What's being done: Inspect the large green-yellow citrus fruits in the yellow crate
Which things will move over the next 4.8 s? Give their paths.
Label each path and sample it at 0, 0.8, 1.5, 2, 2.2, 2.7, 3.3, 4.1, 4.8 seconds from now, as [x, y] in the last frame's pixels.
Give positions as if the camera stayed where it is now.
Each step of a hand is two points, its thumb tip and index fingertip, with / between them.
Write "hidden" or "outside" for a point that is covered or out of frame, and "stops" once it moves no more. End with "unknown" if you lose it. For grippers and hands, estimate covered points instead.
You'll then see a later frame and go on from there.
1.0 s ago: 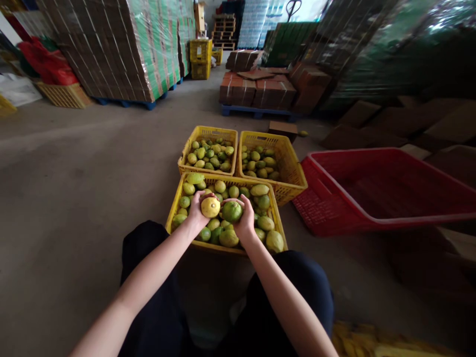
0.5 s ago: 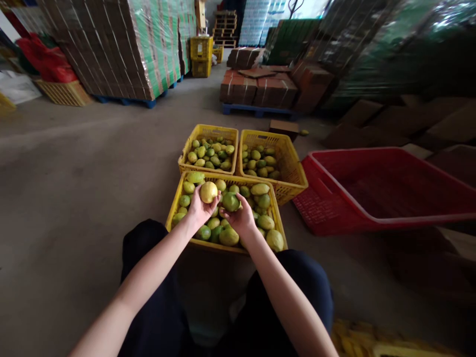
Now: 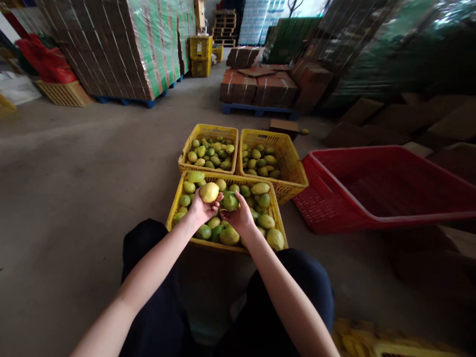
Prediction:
yellow lemon: [210, 192] [218, 185] [223, 190] [223, 190] [223, 191] [222, 191] [219, 188] [215, 192] [221, 195]
round green citrus fruit: [230, 201] [243, 190] [242, 191] [242, 191] [242, 192] [242, 193] [241, 192] [235, 198] [242, 205]
left hand: [205, 186]/[218, 188] [227, 199]/[214, 178] [225, 201]/[219, 182] [230, 202]/[223, 184] [230, 202]/[222, 183] [226, 201]/[223, 181] [221, 186]/[217, 184] [208, 181]/[218, 193] [224, 189]/[221, 186]
right hand: [233, 191]/[224, 199] [232, 196]/[247, 183] [231, 196]/[246, 183] [232, 196]/[245, 183] [232, 196]/[245, 183] [232, 197]/[245, 184] [241, 192]/[246, 189] [240, 185]/[230, 201] [254, 186]/[239, 196]

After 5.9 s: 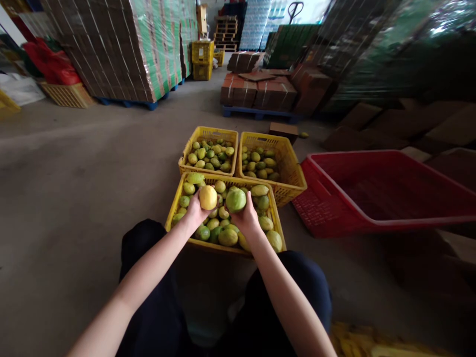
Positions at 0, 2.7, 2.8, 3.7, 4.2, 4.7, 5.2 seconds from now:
yellow lemon: [208, 197] [205, 197] [205, 196] [204, 195] [218, 206] [218, 203] [218, 199]
round green citrus fruit: [236, 200] hidden hidden hidden [237, 211] [239, 209] [243, 207]
left hand: [201, 182]/[210, 187] [197, 189]/[208, 185] [197, 189]/[207, 185] [198, 187]/[208, 181] [213, 192]/[217, 192] [215, 188]/[221, 187] [211, 188]/[220, 181]

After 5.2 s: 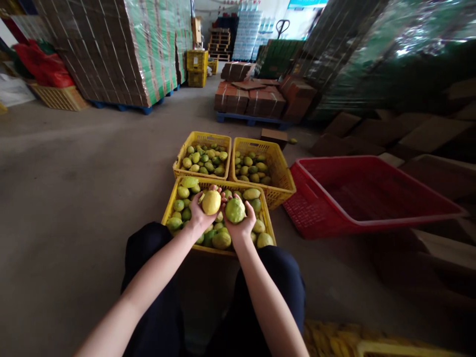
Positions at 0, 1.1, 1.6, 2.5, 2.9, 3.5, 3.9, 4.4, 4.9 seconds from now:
yellow lemon: [211, 202] [208, 197] [209, 199] [203, 201] [188, 196] [187, 198] [195, 211] [223, 203] hidden
round green citrus fruit: [235, 210] [231, 202] [234, 204] [230, 210] [216, 218] [210, 202] hidden hidden hidden
left hand: [205, 191]/[213, 185] [200, 192]/[207, 184] [204, 188]/[210, 182] [200, 193]/[205, 187] [184, 191]/[193, 187] [182, 191]/[192, 188] [193, 204]/[200, 204] [225, 181]/[229, 189] [207, 202]/[201, 204]
right hand: [243, 201]/[237, 193] [238, 196]/[235, 192] [243, 194]/[236, 191] [232, 199]/[228, 201] [221, 201]/[221, 202] [215, 199]/[220, 200] [224, 201]/[224, 200] [247, 199]/[251, 198] [248, 198]/[250, 195]

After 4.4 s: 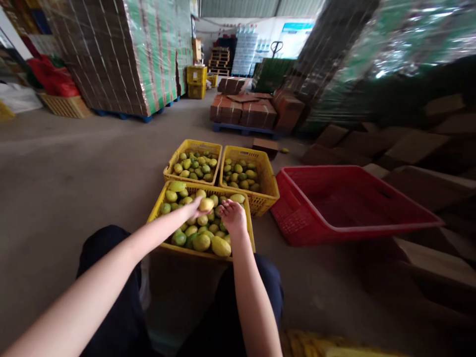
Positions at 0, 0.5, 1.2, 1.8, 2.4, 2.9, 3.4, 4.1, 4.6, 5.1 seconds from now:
mottled green-yellow citrus fruit: hidden [181, 210] [181, 211] [211, 201] [215, 202] [203, 198] [208, 205] stops
pale yellow-green citrus fruit: hidden hidden hidden hidden [190, 216] [186, 195] [188, 197] [192, 197] [186, 201] [180, 200]
left hand: [207, 183]/[212, 192] [190, 204]/[185, 206] [188, 209]/[179, 206] [202, 186]/[198, 184] [199, 212]/[193, 211] [195, 205]/[188, 187] [191, 206]/[190, 188] [193, 197]/[192, 193] [181, 194]/[190, 198] [177, 192]/[183, 191]
right hand: [225, 201]/[229, 200] [225, 200]/[227, 197] [219, 200]/[222, 198] [210, 192]/[207, 196] [216, 195]/[215, 198] [205, 196]/[210, 193] [197, 205]/[217, 199] [210, 193]/[212, 197] [205, 199]/[201, 201] [205, 198]/[206, 197]

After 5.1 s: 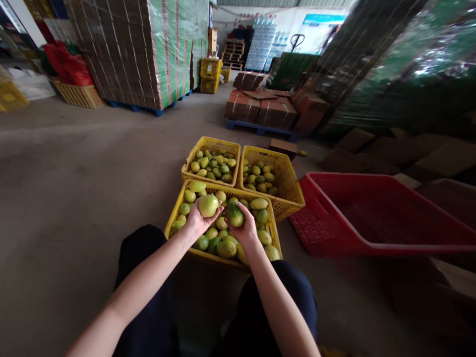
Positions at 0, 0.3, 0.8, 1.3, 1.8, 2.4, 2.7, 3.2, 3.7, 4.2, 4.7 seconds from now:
pale yellow-green citrus fruit: [208, 205] [206, 204] [197, 199] [200, 199] [207, 201] [206, 204] [203, 204] [204, 204] [206, 202] [208, 205] [210, 210]
left hand: [204, 197]/[212, 196] [200, 193]/[204, 193] [189, 190]/[197, 188] [193, 188]/[200, 191] [200, 192]/[212, 191] [205, 194]/[210, 191] [201, 191]/[202, 190] [199, 192]/[208, 191] [200, 195]/[208, 194] stops
right hand: [234, 204]/[235, 204] [239, 204]/[237, 205] [236, 201]/[234, 204] [231, 198]/[230, 204] [231, 202]/[228, 204] [236, 200]/[232, 204] [232, 201]/[232, 202] [232, 203]/[230, 202] [229, 202]/[228, 204] [226, 205]/[228, 199] [213, 217]/[223, 205]

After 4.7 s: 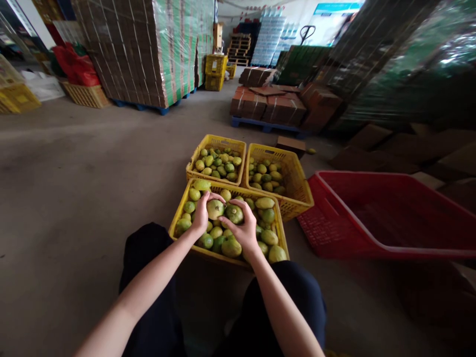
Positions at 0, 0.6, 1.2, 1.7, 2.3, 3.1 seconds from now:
mottled green-yellow citrus fruit: [234, 214] [233, 215] [231, 216] [237, 220] [238, 221] [238, 230]
pale yellow-green citrus fruit: [215, 209] [213, 210] [213, 209] [223, 210] [221, 211] [218, 222]
left hand: [209, 192]/[215, 193] [206, 191]/[214, 191] [207, 197]/[207, 198] [219, 195]/[224, 196] [217, 197]/[218, 203] [221, 200]/[222, 211]
right hand: [219, 216]/[229, 205] [219, 217]/[228, 204] [236, 207]/[237, 209] [247, 210]/[241, 212] [244, 213]/[243, 212] [244, 216]/[238, 221]

